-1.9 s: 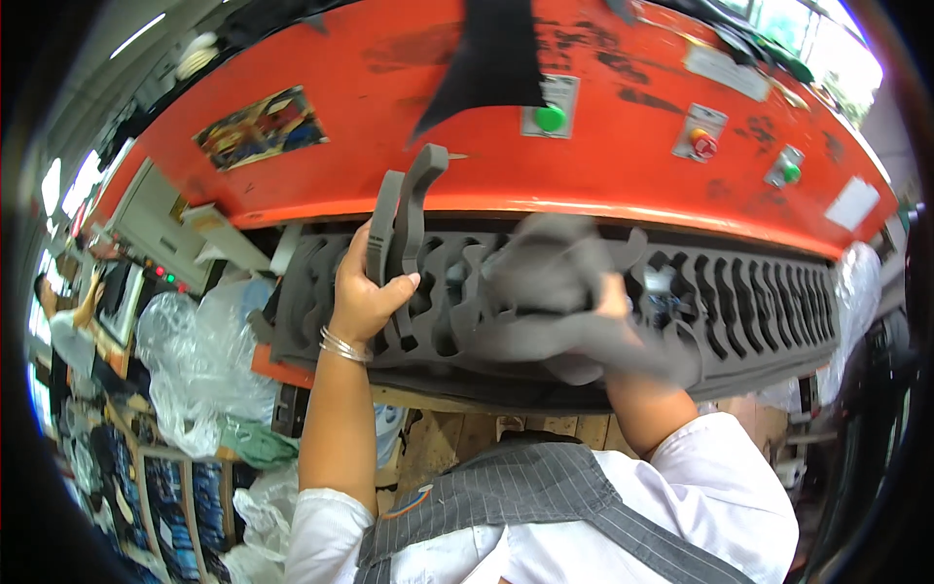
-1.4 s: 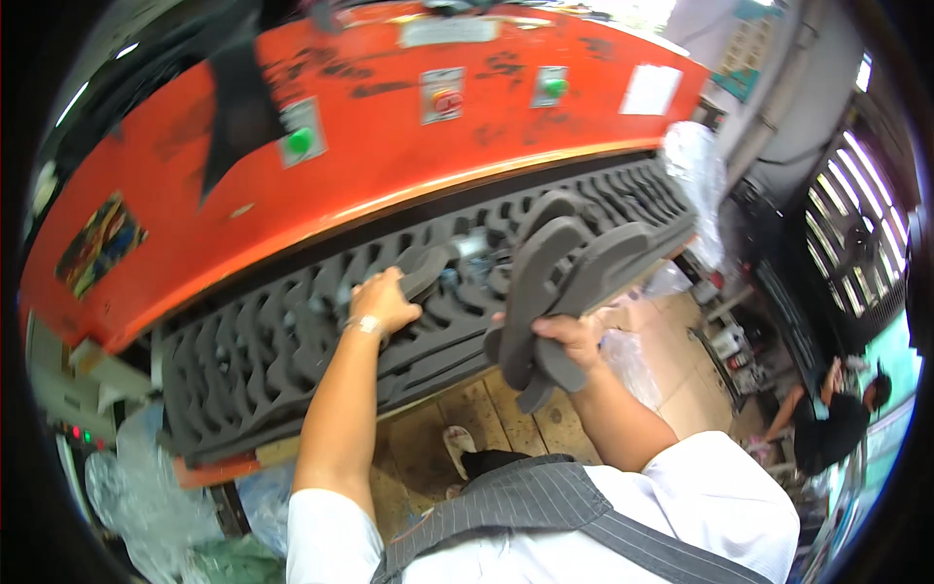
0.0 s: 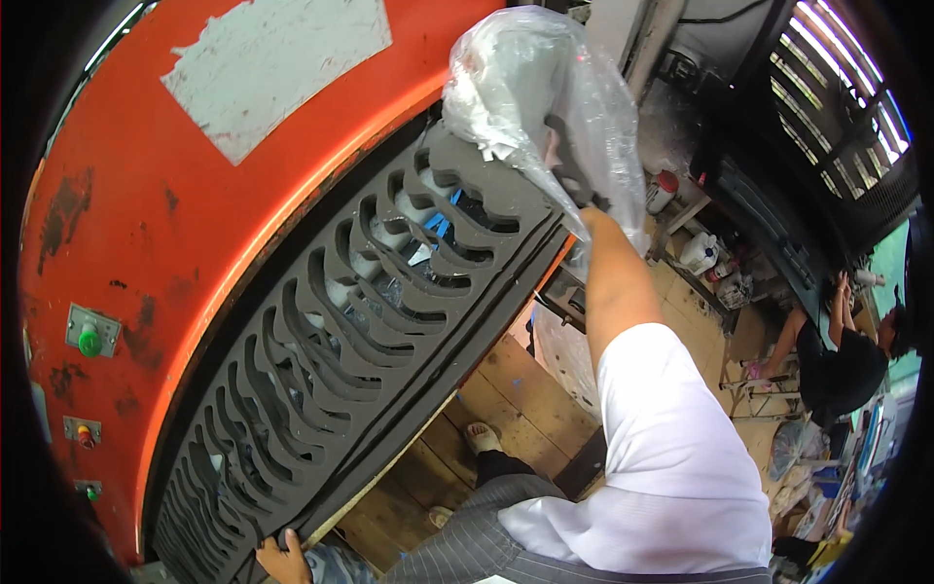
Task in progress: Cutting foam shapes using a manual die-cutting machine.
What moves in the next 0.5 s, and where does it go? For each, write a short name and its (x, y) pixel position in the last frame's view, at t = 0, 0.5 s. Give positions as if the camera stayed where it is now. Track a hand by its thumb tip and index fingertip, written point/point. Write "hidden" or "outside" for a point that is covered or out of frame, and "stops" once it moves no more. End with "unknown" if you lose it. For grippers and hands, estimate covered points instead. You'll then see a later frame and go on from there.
large grey foam sheet with cut holes: (328, 355) (356, 392)
sliding press table with wooden edge: (382, 473) (409, 509)
left hand: (291, 527)/(278, 537) (324, 548)/(306, 552)
right hand: (586, 217)/(593, 213) (642, 194)/(655, 196)

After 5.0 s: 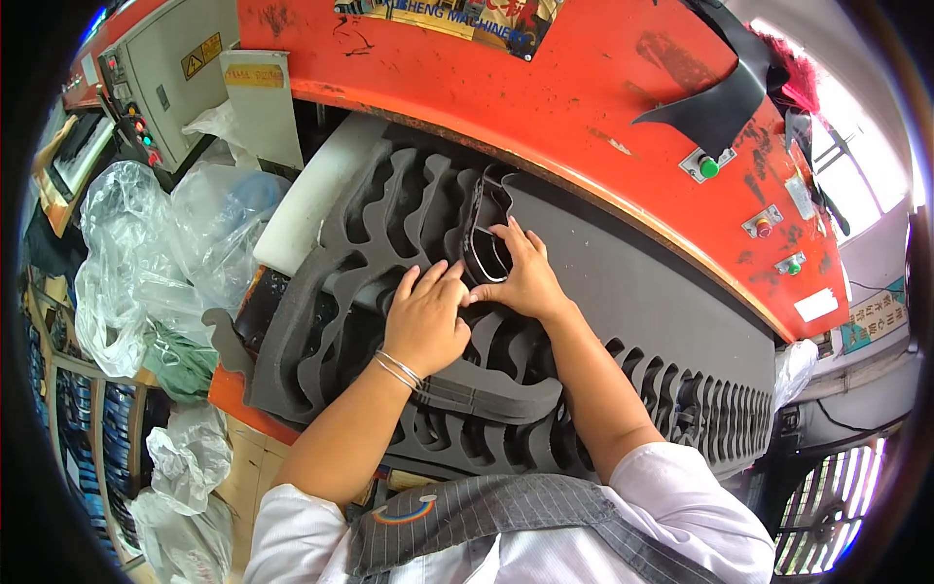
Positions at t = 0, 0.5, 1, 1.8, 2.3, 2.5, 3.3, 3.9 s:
large grey foam sheet with cut holes: (562, 328) (562, 338) (609, 331) (609, 331) (628, 313) (613, 311) (557, 299) (557, 299)
curved metal cutting die: (486, 226) (479, 227) hidden hidden hidden hidden (525, 191) (484, 191)
sliding press table with wooden edge: (422, 469) (422, 469) (422, 469) (431, 400) (450, 362) (467, 366) (540, 445) (540, 445)
left hand: (453, 316)/(459, 284) (454, 302)/(453, 260) (721, 235)/(701, 238) (474, 428)/(473, 399) (467, 396)/(470, 365) (480, 394)/(482, 368) (528, 331)/(523, 322) (468, 259)/(462, 254)
right hand: (468, 304)/(494, 229) (471, 293)/(493, 210) (822, 305)/(821, 306) (767, 248)/(775, 251) (516, 363)/(530, 321) (522, 362)/(537, 331) (587, 259)/(580, 246) (471, 240)/(478, 223)

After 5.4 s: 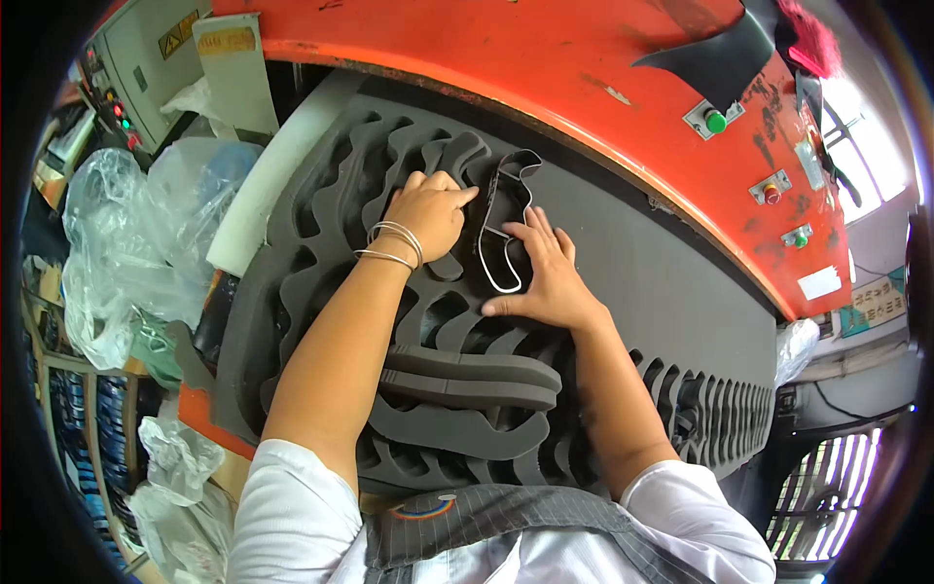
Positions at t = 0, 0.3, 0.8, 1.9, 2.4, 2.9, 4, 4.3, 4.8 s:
large grey foam sheet with cut holes: (547, 314) (547, 314) (563, 322) (674, 379) (674, 379) (650, 330) (642, 323) stops
curved metal cutting die: (506, 222) (495, 229) (509, 241) hidden hidden hidden (522, 211) (522, 214) (664, 221)
sliding press table with wooden edge: (494, 556) (494, 556) (494, 556) (528, 464) (533, 421) (532, 361) (457, 490) stops
left hand: (451, 210)/(471, 196) (453, 217)/(473, 200) (436, 196)/(445, 159) (544, 445)/(520, 440) (528, 404)/(528, 375) (520, 351)/(523, 323) (510, 257)/(507, 252) (526, 228)/(520, 217) (529, 203)/(522, 195)
right hand: (489, 304)/(510, 230) (491, 320)/(506, 239) (486, 310)/(500, 223) (731, 359)/(745, 341) (542, 416)/(552, 388) (544, 344)/(551, 335) (504, 234)/(504, 214) (495, 205)/(498, 205) (599, 220)/(604, 216)

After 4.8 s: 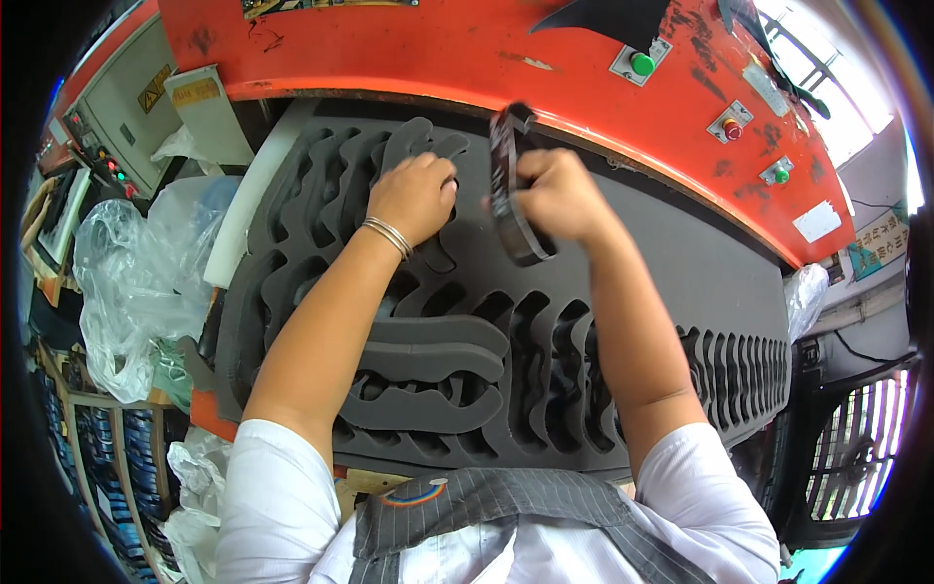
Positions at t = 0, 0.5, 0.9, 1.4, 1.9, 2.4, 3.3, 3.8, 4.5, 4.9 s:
large grey foam sheet with cut holes: (518, 292) (518, 292) (518, 292) (518, 292) (518, 292) (518, 292) (567, 361) (555, 312) (497, 287) (497, 287)
curved metal cutting die: (514, 182) (496, 224) (482, 217) (458, 255) (458, 255) (458, 255) (458, 255) (458, 255) (423, 223) (449, 200)
sliding press table with wooden edge: (391, 480) (391, 480) (391, 480) (391, 480) (391, 480) (432, 447) (436, 427) (416, 417) (389, 461) (389, 461)
left hand: (445, 201)/(441, 194) (444, 233)/(467, 209) (428, 232)/(453, 205) (411, 206)/(418, 189) (677, 179)/(636, 190) (506, 453)/(484, 452) (493, 441)/(478, 436) (491, 457)/(476, 447) (441, 258)/(433, 256) (453, 270)/(427, 248)
right hand: (497, 202)/(507, 196) (507, 323)/(506, 238) (488, 322)/(486, 237) (520, 321)/(541, 221) (838, 244)/(850, 259) (636, 404)/(649, 364) (526, 435)/(560, 387) (572, 456)/(571, 394) (430, 234)/(442, 221) (451, 184)/(446, 191)

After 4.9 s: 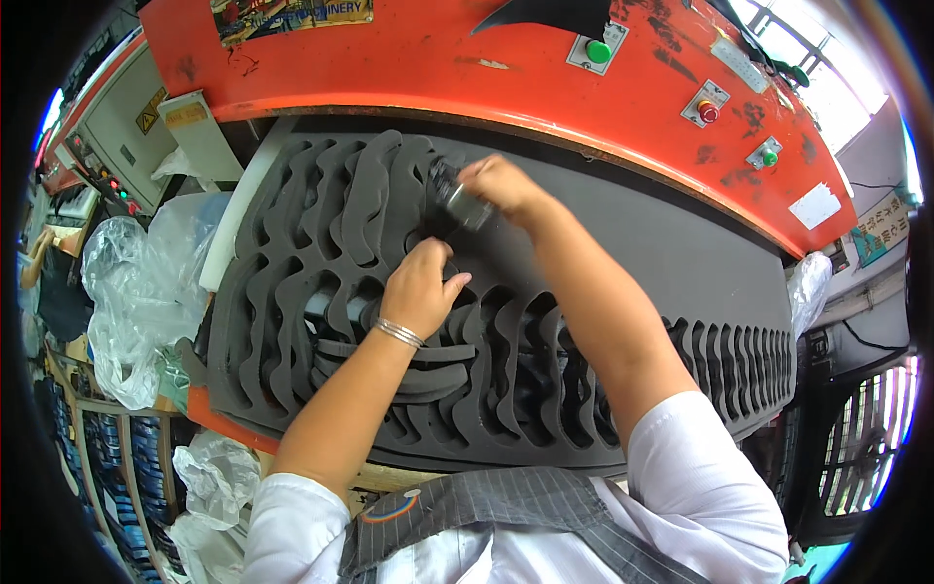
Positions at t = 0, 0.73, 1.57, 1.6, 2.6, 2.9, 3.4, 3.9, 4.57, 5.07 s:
large grey foam sheet with cut holes: (511, 292) (511, 292) (516, 309) (518, 311) (589, 371) (589, 371) (589, 371) (563, 318) (534, 308) (534, 308)
curved metal cutting die: (460, 194) (470, 205) (486, 224) (486, 227) hidden hidden hidden hidden (481, 229) (441, 184)
sliding press table with wooden edge: (394, 479) (394, 479) (394, 479) (394, 479) (394, 479) (438, 469) (437, 464) (425, 443) (401, 491) (401, 491)
left hand: (465, 273)/(437, 251) (439, 204)/(450, 194) (444, 205)/(456, 193) (445, 202)/(456, 188) (611, 431)/(576, 439) (539, 501)/(523, 501) (528, 506)/(514, 503) (508, 477)/(490, 476) (511, 335)/(485, 340) (466, 262)/(465, 257)
right hand: (458, 187)/(454, 194) (488, 284)/(492, 207) (488, 285)/(484, 217) (489, 284)/(484, 213) (845, 241)/(856, 242) (842, 242)/(856, 244) (603, 420)/(607, 374) (557, 444)/(575, 414) (484, 279)/(483, 249) (451, 237)/(456, 221)

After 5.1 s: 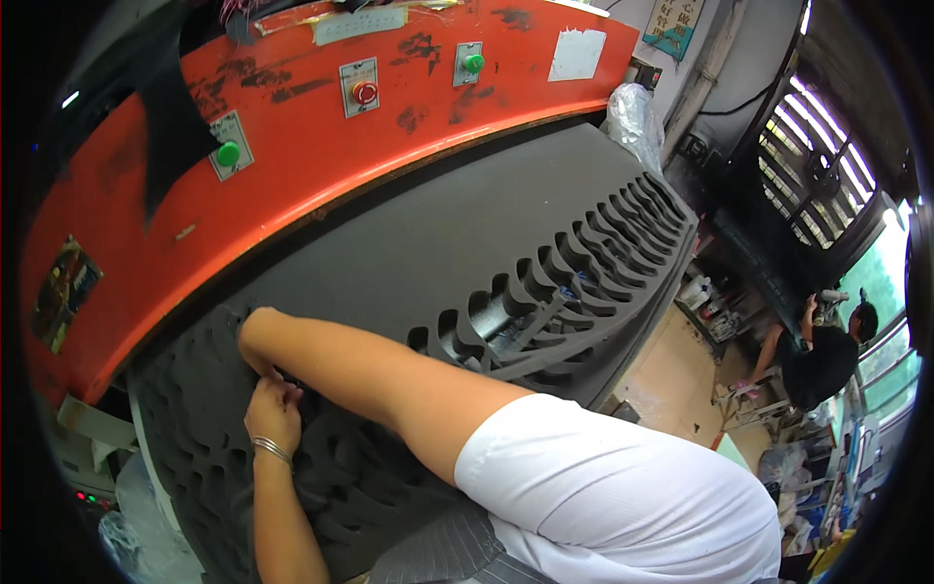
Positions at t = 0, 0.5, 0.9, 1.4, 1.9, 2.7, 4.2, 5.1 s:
large grey foam sheet with cut holes: (423, 343) (423, 343) (423, 343) (423, 343) (419, 379) (421, 348) (425, 382) (374, 295)
curved metal cutting die: (248, 339) (285, 305) (313, 305) (328, 326) (330, 333) hidden hidden (273, 280)
sliding press table with wooden edge: (406, 578) (406, 578) (406, 578) (406, 578) (406, 578) (406, 578) (416, 525) (407, 517)
left hand: (297, 383)/(295, 381) (327, 377)/(310, 377) (307, 336)/(302, 333) (301, 349)/(301, 321) (301, 345)/(282, 314) (331, 180)/(330, 212) (479, 471)/(465, 478) (318, 311)/(312, 307)
right hand: (283, 371)/(282, 354) (279, 312)/(270, 322) (317, 328)/(325, 320) (364, 395)/(342, 327) (364, 392)/(345, 334) (586, 42)/(605, 34) (484, 394)/(501, 361) (305, 280)/(293, 263)

